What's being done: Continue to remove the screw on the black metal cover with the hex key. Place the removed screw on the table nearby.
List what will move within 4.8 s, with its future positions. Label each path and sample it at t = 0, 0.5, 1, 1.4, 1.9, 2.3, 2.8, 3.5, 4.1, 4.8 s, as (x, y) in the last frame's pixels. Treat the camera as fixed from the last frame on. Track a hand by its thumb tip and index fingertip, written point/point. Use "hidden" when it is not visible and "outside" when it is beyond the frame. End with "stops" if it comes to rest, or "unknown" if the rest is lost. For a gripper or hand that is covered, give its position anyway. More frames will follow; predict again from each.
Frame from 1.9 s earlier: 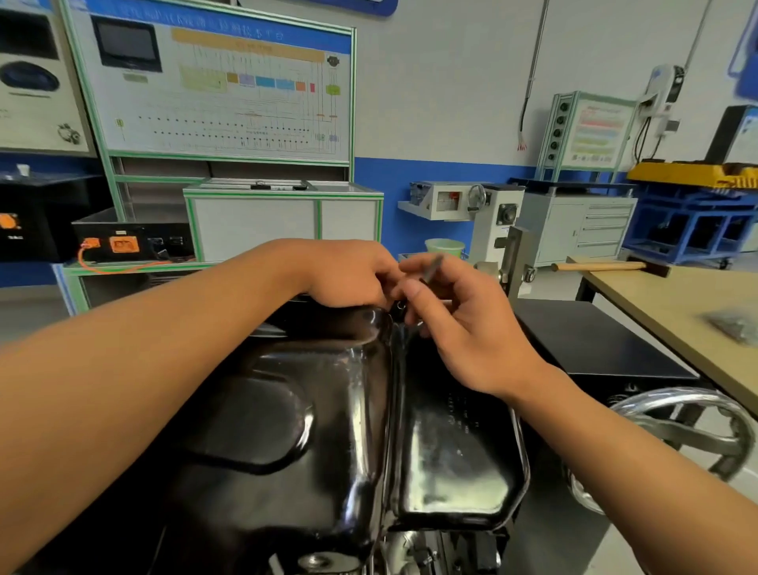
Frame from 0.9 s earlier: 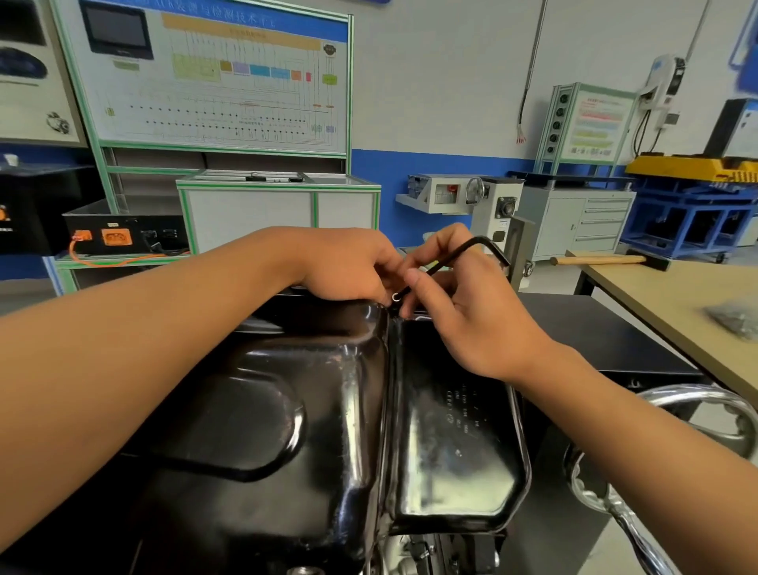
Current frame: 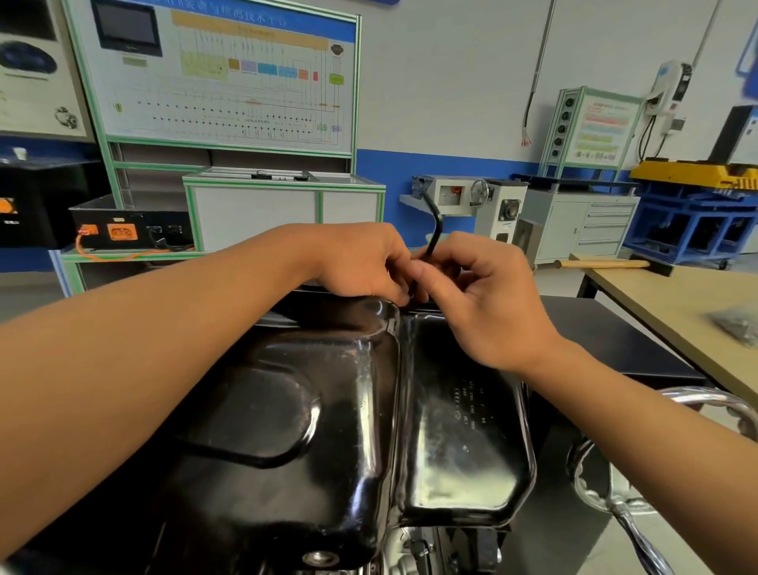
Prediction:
black L-shaped hex key: (434, 239) (443, 257) (486, 228) outside hidden outside (552, 166) (361, 226) (377, 231) (342, 233)
small metal socket screw: hidden hidden (425, 266) outside outside hidden hidden hidden hidden hidden
left hand: (406, 298)/(420, 306) (396, 294)/(432, 313) (425, 260)/(436, 266) outside outside outside (390, 228)/(411, 228) (347, 271)/(339, 279) (359, 274)/(376, 269) (349, 274)/(322, 274)
right hand: (412, 265)/(417, 275) (433, 270)/(432, 287) (469, 218)/(449, 237) unknown

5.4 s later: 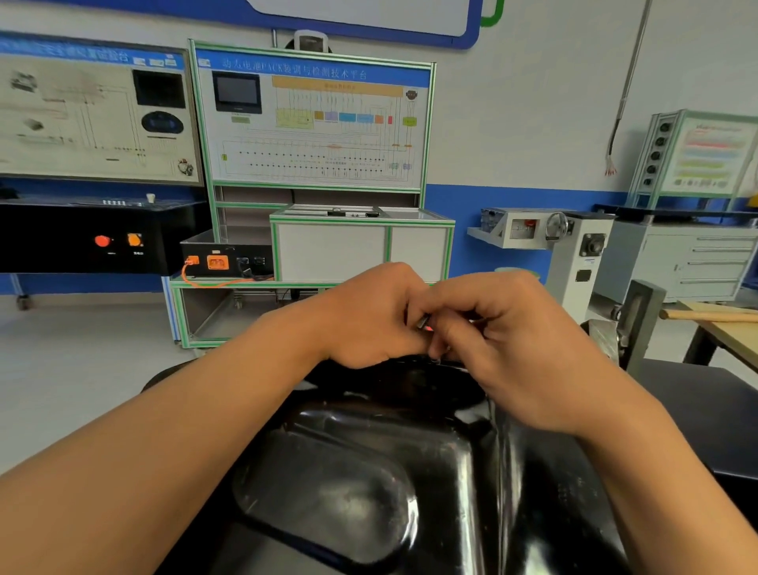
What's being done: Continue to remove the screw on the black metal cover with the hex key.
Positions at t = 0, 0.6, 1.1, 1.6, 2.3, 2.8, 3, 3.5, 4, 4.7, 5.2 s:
black L-shaped hex key: (425, 322) (452, 307) (427, 308) (454, 330) (435, 305) (454, 310) (442, 326) (446, 307) (462, 292) (451, 319) (449, 305)
left hand: (432, 342)/(443, 356) (456, 328)/(452, 335) (444, 331)/(424, 337) (459, 355)/(468, 345) (453, 346)/(440, 342) (457, 343)/(461, 352) (454, 349)/(452, 340) (450, 327)/(452, 334) (460, 320)/(467, 312) (457, 329)/(470, 333) (468, 328)/(473, 328)
right hand: (435, 313)/(403, 329) (479, 235)/(448, 309) (427, 291)/(417, 303) (412, 288)/(455, 329) (451, 254)/(448, 329) (435, 246)/(444, 294) (419, 279)/(407, 293) (469, 252)/(435, 276) (432, 277)/(453, 288) (436, 283)/(439, 293) (479, 251)/(469, 248)

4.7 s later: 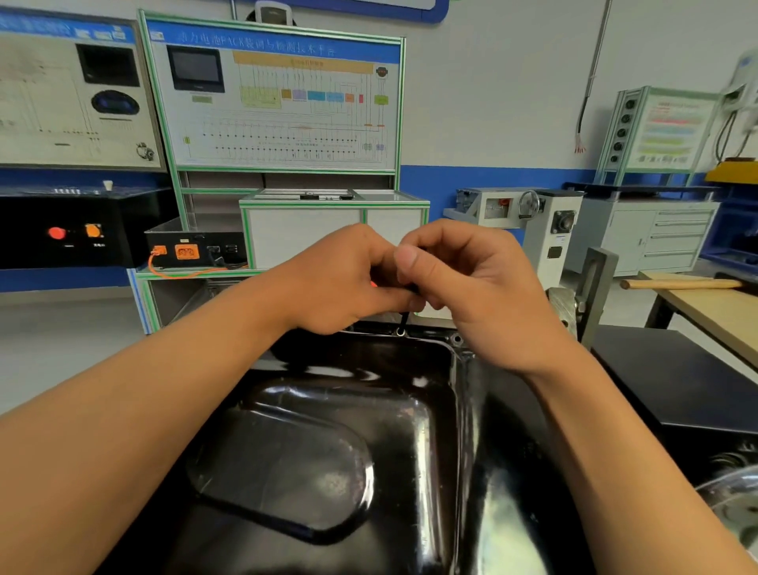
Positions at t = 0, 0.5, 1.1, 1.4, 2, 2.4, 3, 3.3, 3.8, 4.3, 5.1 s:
black L-shaped hex key: (411, 290) (411, 278) (415, 270) (408, 270) (413, 272) (409, 278) (413, 287) (399, 282) (403, 276) (402, 283) (398, 319)
left hand: (420, 302)/(431, 304) (430, 300)/(435, 300) (424, 306)/(414, 306) (421, 307)/(425, 316) (428, 313)/(424, 310) (415, 306)/(408, 310) (421, 311)/(404, 311) (407, 317)/(401, 309) (411, 314)/(402, 314) (396, 311)/(422, 280) (426, 258)/(382, 276)
right hand: (394, 254)/(396, 264) (438, 221)/(428, 219) (396, 258)/(401, 255) (395, 264)/(380, 242) (399, 271)/(412, 275) (407, 280)/(400, 281) (393, 268)/(410, 282) (385, 279)/(399, 294) (390, 283)/(402, 282) (401, 277)/(397, 274) (388, 295)/(380, 299)

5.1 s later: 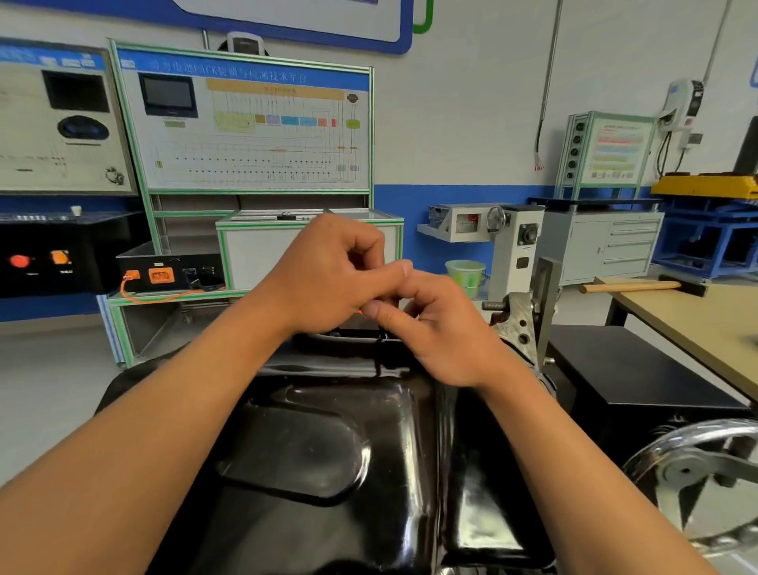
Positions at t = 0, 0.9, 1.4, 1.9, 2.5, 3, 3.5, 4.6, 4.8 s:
black L-shaped hex key: (380, 322) (387, 295) (383, 322) (391, 299) (383, 299) (384, 324) (388, 298) stops
left hand: (402, 270)/(365, 286) (370, 251)/(403, 252) (412, 250)/(415, 251) (391, 279)/(426, 264) (377, 301)/(407, 285) (420, 251)/(427, 251) (384, 265)/(420, 255) (385, 256)/(415, 241) (387, 271)/(420, 244)
right hand: (370, 303)/(364, 307) (383, 285)/(363, 288) (370, 295)/(356, 308) (379, 289)/(381, 325) (370, 308)/(355, 310) (370, 297)/(360, 308) (379, 286)/(364, 312) (384, 279)/(374, 314) (385, 281)/(373, 314)

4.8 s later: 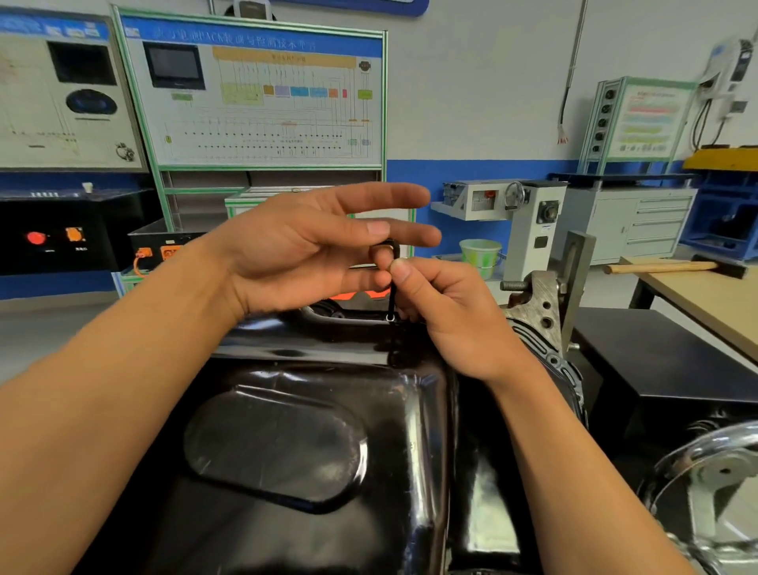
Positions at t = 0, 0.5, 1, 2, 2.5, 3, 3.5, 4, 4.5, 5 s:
black L-shaped hex key: (393, 274) (388, 297) (394, 277) (397, 263) (395, 267) (394, 266) (389, 264) (390, 272) (391, 283) (386, 261)
left hand: (393, 243)/(433, 211) (429, 208)/(406, 220) (399, 249)/(441, 211) (388, 192)/(439, 197) (376, 221)/(435, 197) (387, 282)/(438, 244) (417, 288)/(423, 266) (375, 226)/(421, 204) (411, 272)/(441, 250) (384, 206)/(425, 193)
right hand: (391, 256)/(376, 294) (376, 262)/(365, 295) (397, 254)/(378, 297) (395, 256)/(367, 291) (394, 261)/(364, 280) (386, 269)/(370, 294) (374, 284)/(370, 308) (384, 264)/(376, 312) (391, 263)/(365, 299) (384, 264)/(369, 307)

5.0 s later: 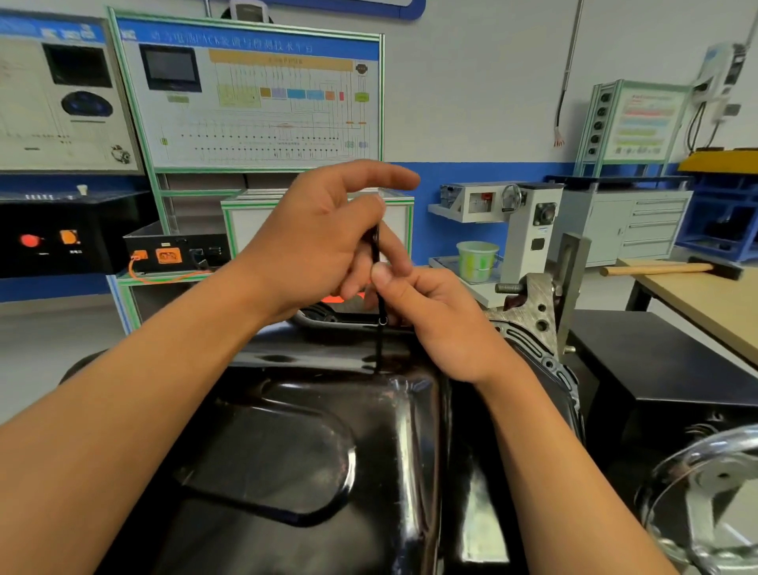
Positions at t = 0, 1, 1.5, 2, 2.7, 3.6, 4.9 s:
black L-shaped hex key: (378, 263) (385, 273) (378, 266) (384, 280) (403, 264) (372, 276) (380, 267)
left hand: (375, 206)/(417, 194) (431, 270)/(417, 279) (373, 224)/(412, 199) (418, 249)/(428, 234) (397, 257)/(437, 233) (423, 221)/(408, 237) (375, 220)/(413, 209)
right hand: (375, 266)/(361, 310) (368, 269)/(373, 313) (371, 266)/(359, 310) (386, 254)/(371, 310) (402, 249)/(388, 314) (367, 286)/(350, 297) (362, 282)/(360, 304)

